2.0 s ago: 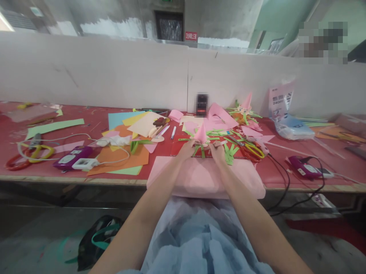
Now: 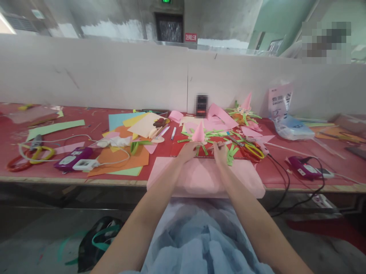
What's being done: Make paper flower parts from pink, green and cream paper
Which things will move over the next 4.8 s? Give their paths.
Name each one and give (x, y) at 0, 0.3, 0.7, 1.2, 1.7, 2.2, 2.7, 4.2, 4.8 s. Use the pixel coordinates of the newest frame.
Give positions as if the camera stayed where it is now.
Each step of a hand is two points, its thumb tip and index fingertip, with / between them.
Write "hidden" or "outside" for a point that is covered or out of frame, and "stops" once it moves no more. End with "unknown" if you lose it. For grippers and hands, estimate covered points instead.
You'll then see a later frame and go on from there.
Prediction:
right hand: (215, 143)/(215, 148) (214, 143)/(214, 148) (214, 144)/(214, 149) (214, 141)/(213, 142) (211, 141)/(211, 142) (208, 143)/(211, 150) stops

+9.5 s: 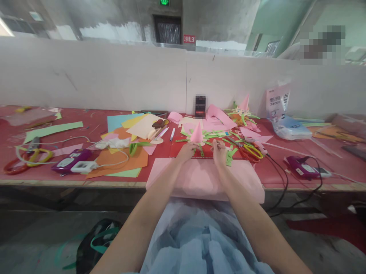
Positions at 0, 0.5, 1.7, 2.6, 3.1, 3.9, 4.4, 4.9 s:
white pen-like craft tool: (218, 145) (213, 151) (213, 152) (213, 151) (211, 153) hidden hidden hidden
left hand: (191, 151)/(201, 151) (188, 147)/(196, 142) (196, 149)/(198, 143) (195, 149)/(199, 144) (194, 149)/(199, 144) (194, 150)/(202, 149) stops
right hand: (216, 140)/(213, 144) (212, 149)/(211, 144) (210, 143)/(211, 143) (209, 145)/(208, 145) (207, 147)/(204, 147) (207, 139)/(209, 143) (206, 142)/(208, 145) (206, 142)/(208, 145)

